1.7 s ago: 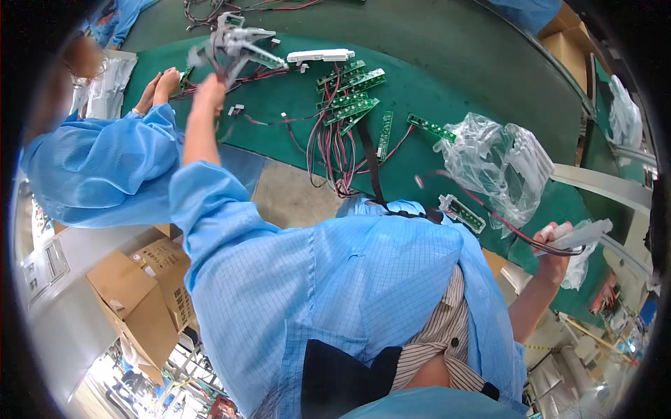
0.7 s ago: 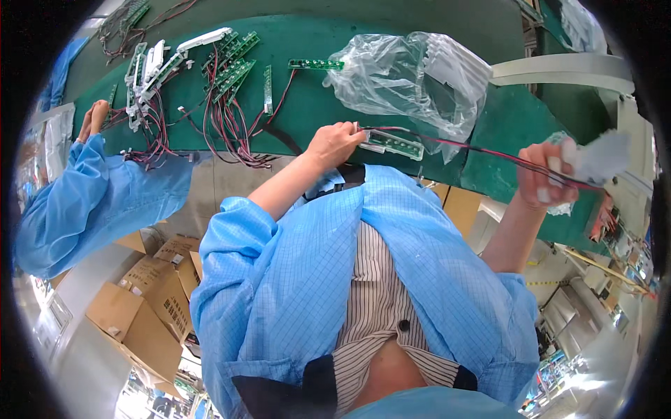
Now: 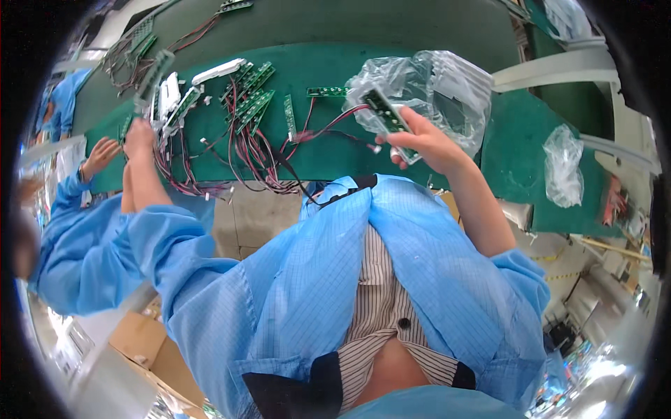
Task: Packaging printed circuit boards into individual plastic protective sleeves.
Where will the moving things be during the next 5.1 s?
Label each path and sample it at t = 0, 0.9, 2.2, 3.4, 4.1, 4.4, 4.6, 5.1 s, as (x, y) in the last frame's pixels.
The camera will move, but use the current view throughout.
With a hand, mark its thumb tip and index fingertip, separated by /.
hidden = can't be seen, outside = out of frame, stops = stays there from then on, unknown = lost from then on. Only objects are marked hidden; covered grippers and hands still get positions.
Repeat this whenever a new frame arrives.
wired circuit board in grey sleeve: (389, 123) (399, 144) (383, 159) (383, 157) (397, 148) (391, 163) (392, 162) (405, 166)
left hand: (150, 112)/(144, 115) (378, 144)/(373, 110) (355, 142)/(349, 151) (353, 145)/(346, 154) (304, 139)/(296, 150) (258, 179)/(241, 185) (220, 171)/(209, 172) (324, 102)/(319, 85)
right hand: (396, 135)/(386, 117) (418, 135)/(400, 139) (384, 136)/(368, 148) (380, 140)/(369, 148) (404, 171)/(405, 156) (412, 173)/(409, 159) (412, 170)/(406, 155) (455, 109)/(460, 94)

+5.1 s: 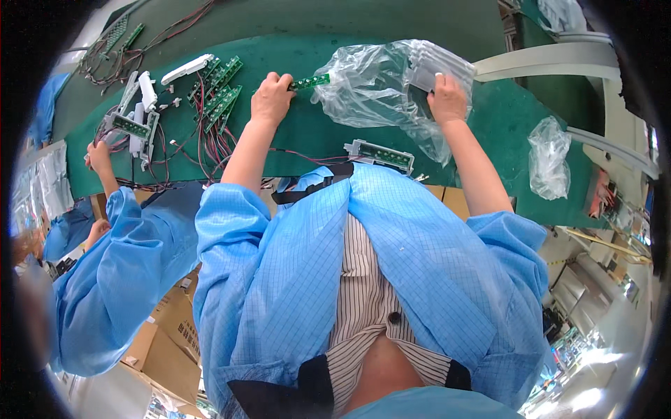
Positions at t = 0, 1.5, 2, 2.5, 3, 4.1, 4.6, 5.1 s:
green circuit board with wires: (308, 82) (378, 140) (370, 140) (364, 145) (352, 138) (394, 148) stops
grey plastic sleeve: (428, 80) (385, 142) (366, 135) (356, 134) (345, 130) (388, 148) stops
green circuit board with wires: hidden hidden hidden hidden hidden (242, 137) (301, 55) (358, 113)
grey plastic sleeve: hidden hidden hidden hidden hidden (427, 76) (399, 78) (394, 123)
left hand: (292, 92)/(287, 75) (348, 136)/(359, 117) (344, 132)/(345, 99) (342, 132)/(343, 112) (338, 128)/(334, 118) (267, 147)/(246, 155) (275, 82)/(280, 72) (341, 123)/(349, 104)
right hand: (432, 95)/(438, 79) (359, 106)/(347, 119) (357, 135)/(346, 118) (353, 135)/(360, 136) (351, 132)/(357, 132) (424, 94)/(431, 80) (400, 96)/(406, 73) (389, 100)/(370, 109)

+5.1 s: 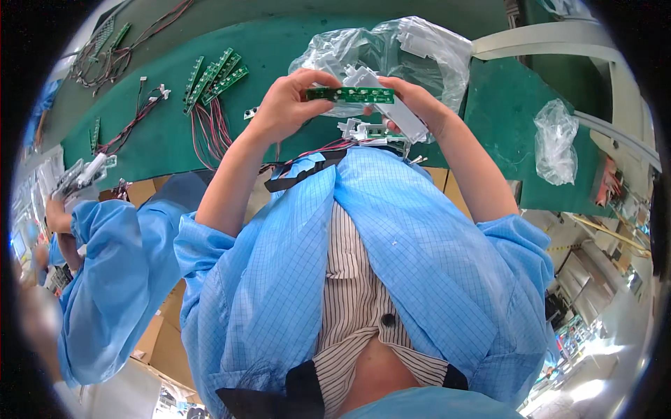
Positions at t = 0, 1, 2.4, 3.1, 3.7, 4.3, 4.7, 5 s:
green circuit board with wires: (350, 95) (379, 120) (348, 116) (377, 122) (382, 119) hidden hidden hidden
grey plastic sleeve: (390, 105) (377, 112) (342, 111) (372, 122) (377, 119) hidden hidden hidden
green circuit board with wires: (253, 112) (253, 112) (253, 112) (253, 112) (211, 57) (347, 82) (367, 100) (369, 102)
grey plastic sleeve: hidden hidden hidden hidden (424, 31) (377, 91) (373, 101) (372, 103)
left hand: (332, 106)/(340, 87) (351, 111)/(362, 93) (332, 107)/(326, 101) (227, 143)/(218, 136) (226, 84)/(223, 83) (316, 86)/(326, 67) (334, 97)/(348, 81) (334, 101)/(348, 85)
right hand: (383, 81)/(364, 91) (357, 93)/(341, 97) (343, 111)/(348, 113) (386, 122)/(385, 108) (423, 50)/(424, 30) (374, 79)/(360, 71) (361, 83)/(345, 78) (361, 82)/(344, 77)

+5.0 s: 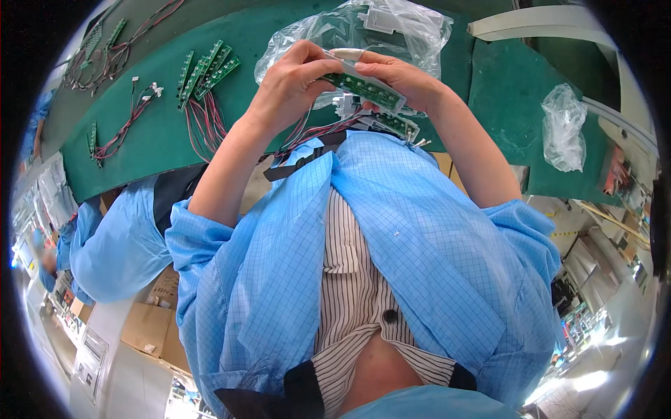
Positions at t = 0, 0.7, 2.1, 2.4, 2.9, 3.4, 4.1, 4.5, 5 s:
green circuit board with wires: (363, 89) (363, 90) (361, 80) (354, 82) (360, 99) (378, 72) (354, 84) stops
grey plastic sleeve: (370, 88) (370, 89) (362, 81) (348, 78) (349, 91) (368, 67) (347, 83) stops
green circuit board with wires: hidden hidden hidden hidden hidden hidden (224, 76) (224, 74) (214, 4)
grey plastic sleeve: hidden hidden hidden hidden hidden hidden (388, 21) (411, 31) (475, 3)
left hand: (330, 87)/(343, 70) (329, 88)/(343, 71) (335, 73)/(343, 44) (331, 74)/(327, 55) (341, 86)/(336, 73) (327, 101)/(327, 104) (209, 95)/(203, 93) (218, 86)/(211, 79) (207, 33)/(220, 27)
right hand: (357, 66)/(340, 62) (348, 68)/(334, 63) (359, 83)/(341, 59) (355, 81)/(341, 55) (354, 90)/(350, 90) (375, 80)/(374, 78) (380, 76)/(382, 63) (417, 44)/(418, 33) (472, 4)/outside

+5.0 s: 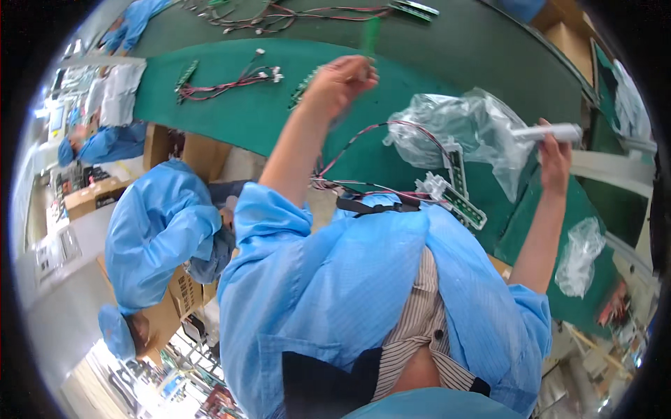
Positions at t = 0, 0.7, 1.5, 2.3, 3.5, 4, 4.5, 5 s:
green circuit board with wires: (370, 40) (436, 156) (446, 181) (446, 187) (448, 178) (439, 177) (432, 168) (499, 201)
grey plastic sleeve: (547, 133) (455, 163) (452, 183) (450, 190) (450, 180) (436, 169) (428, 161) (495, 195)
left hand: (352, 60)/(361, 61) (413, 144)/(430, 134) (422, 168)/(436, 159) (423, 168)/(440, 164) (438, 165)/(462, 133) (426, 157)/(425, 135) (422, 159)/(421, 147) (297, 122)/(289, 131)
right hand: (545, 133)/(548, 122) (447, 131)/(433, 137) (440, 141)/(420, 150) (437, 149)/(418, 154) (443, 161)/(431, 148) (435, 167)/(424, 158) (430, 165)/(432, 169) (494, 187)/(489, 179)

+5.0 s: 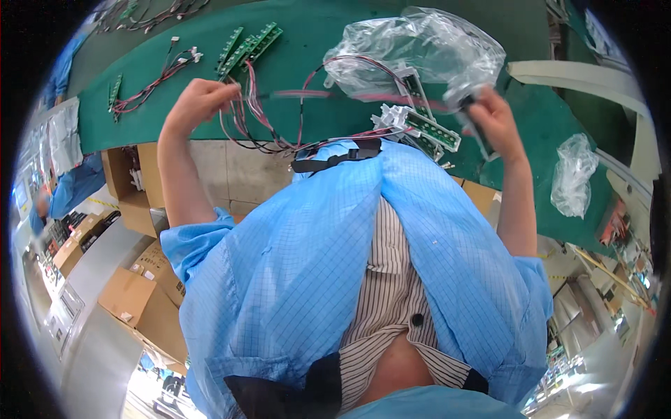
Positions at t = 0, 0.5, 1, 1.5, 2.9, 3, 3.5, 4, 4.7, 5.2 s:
green circuit board with wires: (477, 124) (434, 126) (434, 126) (434, 126) (434, 126) (434, 126) hidden hidden hidden hidden
grey plastic sleeve: (472, 117) (431, 122) (431, 122) (431, 122) (431, 122) (431, 122) hidden hidden hidden hidden
green circuit board with wires: hidden hidden hidden hidden hidden hidden (241, 53) (249, 16) (417, 110) (411, 107)
grey plastic sleeve: hidden hidden hidden (441, 60) (635, 243) (634, 226) (471, 127) (414, 115) (401, 78) (412, 102)
large clear plastic bag: (417, 54) (417, 54) (415, 60) (421, 72) (580, 185) (578, 182) (572, 184) stops
left hand: (228, 90)/(224, 101) (266, 55)/(253, 45) (306, 46)/(299, 38) (418, 47)/(418, 40) (430, 72)/(429, 65) (429, 75)/(428, 70) (272, 65)/(263, 60) (248, 33)/(244, 32) (391, 100)/(405, 90) (382, 96)/(398, 85)
right hand: (469, 108)/(462, 101) (446, 70)/(453, 62) (450, 52)/(468, 46) (453, 86)/(452, 60) (638, 229)/(634, 220) (638, 215)/(635, 209) (461, 132)/(462, 120) (410, 136)/(413, 111) (408, 68)/(386, 75) (401, 73)/(382, 84)

